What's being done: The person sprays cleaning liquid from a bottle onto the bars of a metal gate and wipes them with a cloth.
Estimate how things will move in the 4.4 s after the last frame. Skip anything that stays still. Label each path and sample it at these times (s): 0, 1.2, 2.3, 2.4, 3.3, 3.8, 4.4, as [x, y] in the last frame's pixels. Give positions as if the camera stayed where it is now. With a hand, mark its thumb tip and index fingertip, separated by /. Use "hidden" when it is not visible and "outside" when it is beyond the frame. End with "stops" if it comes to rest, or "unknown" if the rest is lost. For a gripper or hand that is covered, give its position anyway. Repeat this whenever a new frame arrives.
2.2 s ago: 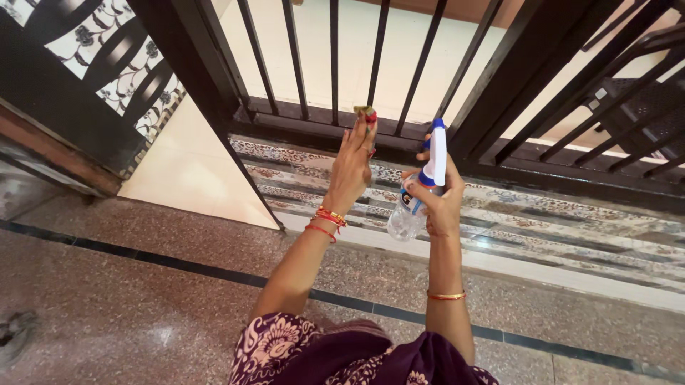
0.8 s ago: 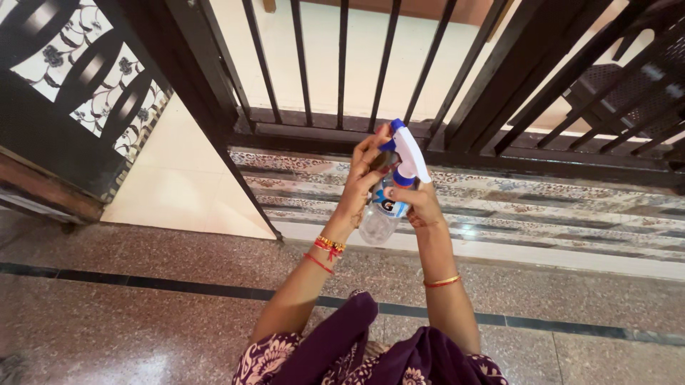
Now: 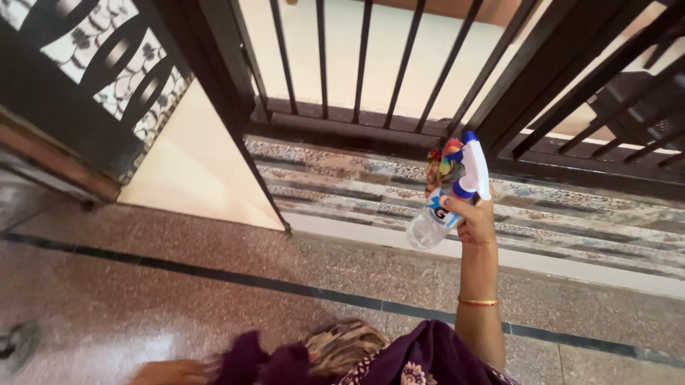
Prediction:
clear spray bottle with white and blue trigger: [449, 199] [470, 228] [513, 220] [507, 217] [422, 196] [454, 245] [474, 260]
multicoloured cloth: [443, 166] [462, 196] [500, 190] [494, 187] [400, 173] [355, 52] [365, 42]
left hand: [284, 310]/[290, 300] outside [122, 274]/[126, 281] [112, 276]/[115, 284] [396, 175]/[402, 160] [351, 50]/[337, 27] [373, 31]/[369, 33]
right hand: [442, 201]/[450, 154] [460, 230]/[467, 181] [501, 227]/[508, 174] [493, 223]/[500, 169] [410, 198]/[417, 150] [439, 245]/[457, 200] [464, 258]/[487, 215]

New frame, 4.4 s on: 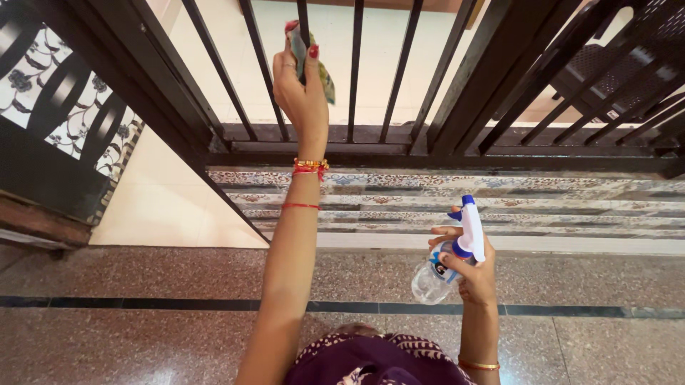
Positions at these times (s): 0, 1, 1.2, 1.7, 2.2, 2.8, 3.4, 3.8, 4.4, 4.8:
clear spray bottle with white and blue trigger: [451, 257] [482, 262] [486, 259] [484, 253] [451, 247] [436, 261] [404, 258] [400, 261] [407, 268] [428, 271]
multicoloured cloth: [309, 62] [322, 98] [326, 126] [322, 141] [323, 140] [262, 171] [272, 161] [304, 155] [340, 159] [311, 157]
left hand: [315, 51]/[312, 52] [318, 103]/[320, 79] [322, 130]/[326, 110] [323, 155]/[323, 133] [317, 150]/[323, 132] [252, 168]/[246, 157] [276, 168]/[270, 151] [312, 155]/[314, 153] [334, 165]/[341, 155] [302, 160]/[312, 153]
right hand: [441, 257]/[455, 211] [473, 263]/[484, 218] [476, 262]/[486, 216] [474, 257]/[475, 209] [440, 255]/[440, 205] [423, 265]/[434, 217] [391, 264]/[402, 216] [386, 267]/[400, 219] [392, 273]/[408, 225] [412, 276]/[428, 228]

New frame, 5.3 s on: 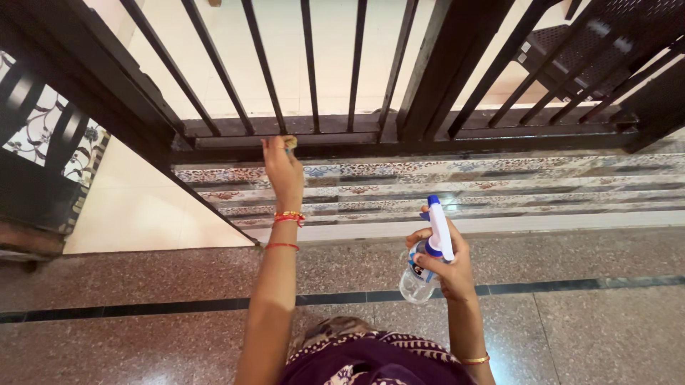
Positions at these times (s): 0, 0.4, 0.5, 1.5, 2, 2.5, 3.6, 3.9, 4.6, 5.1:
clear spray bottle with white and blue trigger: [429, 252] [449, 255] [454, 258] [451, 249] [435, 246] [396, 225] [324, 217] [302, 188] [302, 173] [306, 190]
multicoloured cloth: [289, 144] [332, 147] [330, 149] [370, 141] [353, 170] [375, 194] [362, 201] [380, 162] [341, 196] [359, 201]
left hand: [290, 147]/[293, 140] [354, 153]/[365, 128] [352, 151]/[362, 124] [366, 151]/[374, 133] [347, 175]/[345, 164] [389, 285]/[371, 198] [335, 259]/[323, 201] [331, 210]/[299, 172] [324, 210]/[308, 156] [323, 219]/[317, 142]
right hand: [414, 258]/[426, 208] [435, 260]/[448, 213] [440, 262]/[454, 214] [437, 255]/[445, 208] [422, 253]/[429, 203] [380, 236]/[399, 185] [367, 194]/[365, 175] [388, 161]/[391, 143] [324, 234]/[318, 181] [317, 239]/[316, 190]

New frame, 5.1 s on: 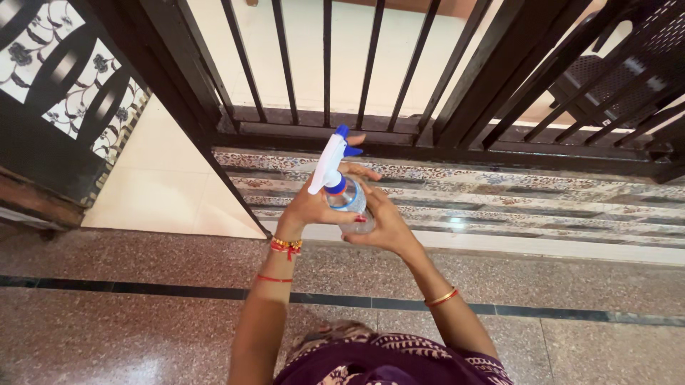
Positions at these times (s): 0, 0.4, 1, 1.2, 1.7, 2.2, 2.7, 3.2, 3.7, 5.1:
clear spray bottle with white and blue trigger: [341, 188] [317, 167] [333, 158] [338, 156] [342, 151] stops
multicoloured cloth: [389, 204] [399, 209] [424, 219] [424, 165] [381, 20] [369, 118] [391, 141] [386, 147] [381, 152] [446, 87]
left hand: [359, 218]/[361, 142] [341, 179]/[318, 128] [354, 171]/[342, 120] [357, 171]/[347, 115] [361, 170]/[354, 111] stops
right hand: [346, 238]/[348, 190] [394, 216]/[395, 201] [423, 222]/[424, 205] [428, 170]/[427, 148] [381, 38]/[373, 18] [366, 135]/[361, 125] [390, 157]/[399, 143] [354, 161]/[347, 131] [391, 164]/[387, 149] [459, 83]/[459, 66]

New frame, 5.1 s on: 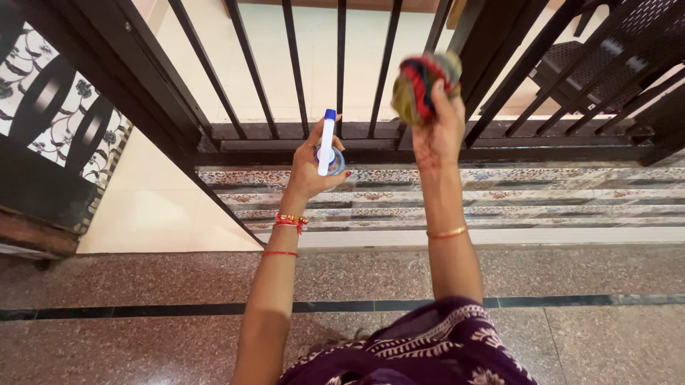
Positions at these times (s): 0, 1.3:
multicoloured cloth: [425, 87] [388, 128]
right hand: [436, 82]/[436, 66] [387, 124]/[386, 121]

